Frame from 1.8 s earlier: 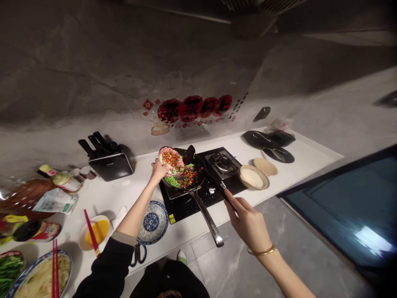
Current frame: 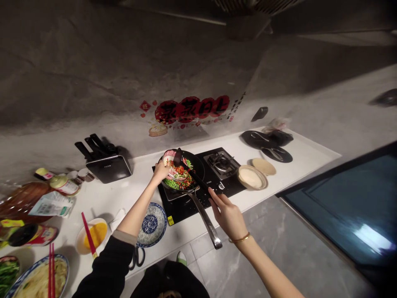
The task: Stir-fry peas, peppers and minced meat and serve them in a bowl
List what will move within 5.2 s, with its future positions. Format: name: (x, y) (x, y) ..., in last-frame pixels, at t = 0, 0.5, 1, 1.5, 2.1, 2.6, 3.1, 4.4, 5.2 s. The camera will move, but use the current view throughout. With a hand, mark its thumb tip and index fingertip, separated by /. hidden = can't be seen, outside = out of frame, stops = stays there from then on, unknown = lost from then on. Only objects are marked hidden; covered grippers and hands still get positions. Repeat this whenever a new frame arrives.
black spatula: (195, 178) (199, 183) (208, 181) (209, 178) (211, 184) (206, 184) (208, 189) (204, 182) (205, 180)
right hand: (212, 199)/(208, 187) (218, 207)/(214, 194) (225, 206)/(222, 193) (226, 204)/(222, 190) (229, 209)/(226, 196) (224, 208)/(220, 195) (226, 212)/(221, 198) (223, 204)/(220, 193) (223, 197)/(220, 188)

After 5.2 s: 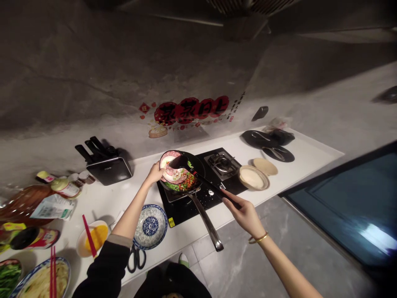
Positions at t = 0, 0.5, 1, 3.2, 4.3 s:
small pink-rimmed dish: (173, 167) (172, 167) (168, 159) (119, 197) (119, 197)
black spatula: (205, 181) (205, 182) (211, 183) (142, 183) (235, 209)
white and teal seasoning packet: (54, 208) (54, 208) (54, 208) (46, 198) (185, 165)
left hand: (166, 168)/(166, 162) (166, 170)/(167, 163) (161, 162)/(159, 157) (59, 206)/(62, 205) (175, 165)/(172, 168)
right hand: (223, 199)/(220, 190) (224, 202)/(220, 191) (232, 206)/(227, 192) (130, 222)/(134, 218) (236, 250)/(227, 241)

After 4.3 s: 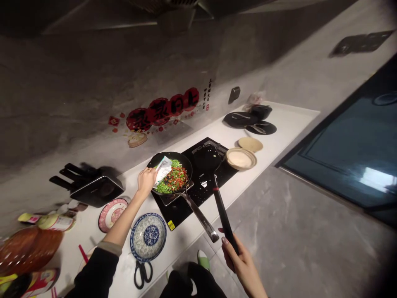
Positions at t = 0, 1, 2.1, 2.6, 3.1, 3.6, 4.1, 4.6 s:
black spatula: (218, 199) (219, 197) (151, 199) (127, 212) (184, 185) (203, 167) (202, 165) (203, 176)
white and teal seasoning packet: (163, 169) (167, 164) (66, 223) (43, 255) (46, 256) stops
left hand: (156, 170)/(156, 174) (162, 164)/(159, 168) (61, 231)/(68, 225) (51, 241)/(57, 236) (128, 238)/(125, 229) (201, 207)/(205, 217) (191, 213)/(191, 226) (179, 217)/(177, 230)
right hand: (222, 239)/(218, 231) (229, 239)/(223, 231) (154, 236)/(160, 224) (128, 244)/(135, 240) (199, 216)/(203, 206) (222, 167)/(215, 164) (225, 167)/(218, 163) (221, 175)/(213, 172)

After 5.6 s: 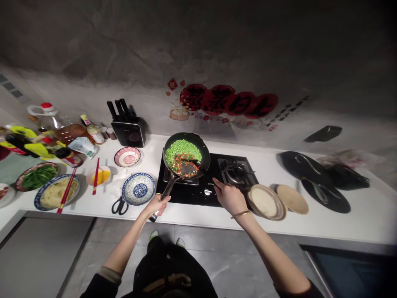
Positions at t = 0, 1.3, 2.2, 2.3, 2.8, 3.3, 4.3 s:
black spatula: (202, 171) (210, 182) (203, 166) (202, 165) (208, 169) (205, 178) (201, 167)
right hand: (215, 186)/(212, 178) (228, 193)/(222, 185) (215, 180)/(211, 172) (216, 180)/(212, 173) (220, 179)/(215, 172) (227, 187)/(220, 182) (214, 179)/(209, 172)

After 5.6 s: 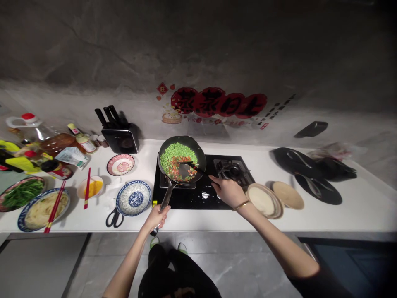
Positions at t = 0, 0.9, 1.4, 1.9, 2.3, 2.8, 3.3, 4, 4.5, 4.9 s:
black spatula: (200, 171) (198, 168) (208, 170) (199, 168) (209, 181) (196, 168) (206, 175) (203, 175) (204, 179) (200, 170)
right hand: (213, 183)/(208, 175) (213, 180)/(208, 173) (222, 179)/(217, 173) (212, 180)/(206, 172) (227, 189)/(219, 183) (211, 181)/(207, 173) (222, 184)/(216, 178) (220, 185)/(214, 179) (222, 186)/(214, 180) (216, 180)/(210, 174)

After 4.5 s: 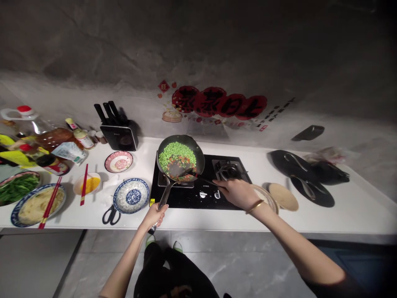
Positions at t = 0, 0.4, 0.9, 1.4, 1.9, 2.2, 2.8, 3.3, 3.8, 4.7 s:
black spatula: (202, 179) (199, 170) (194, 172) (207, 175) (200, 173) (193, 171) (203, 171) (206, 174) (201, 170) (204, 176)
right hand: (220, 186)/(212, 180) (214, 180)/(209, 174) (211, 182)/(203, 177) (225, 179)/(217, 175) (220, 182)/(211, 176) (208, 181)/(202, 174) (219, 179)/(213, 173) (228, 182)/(220, 177) (217, 178)/(211, 172) (222, 185)/(214, 180)

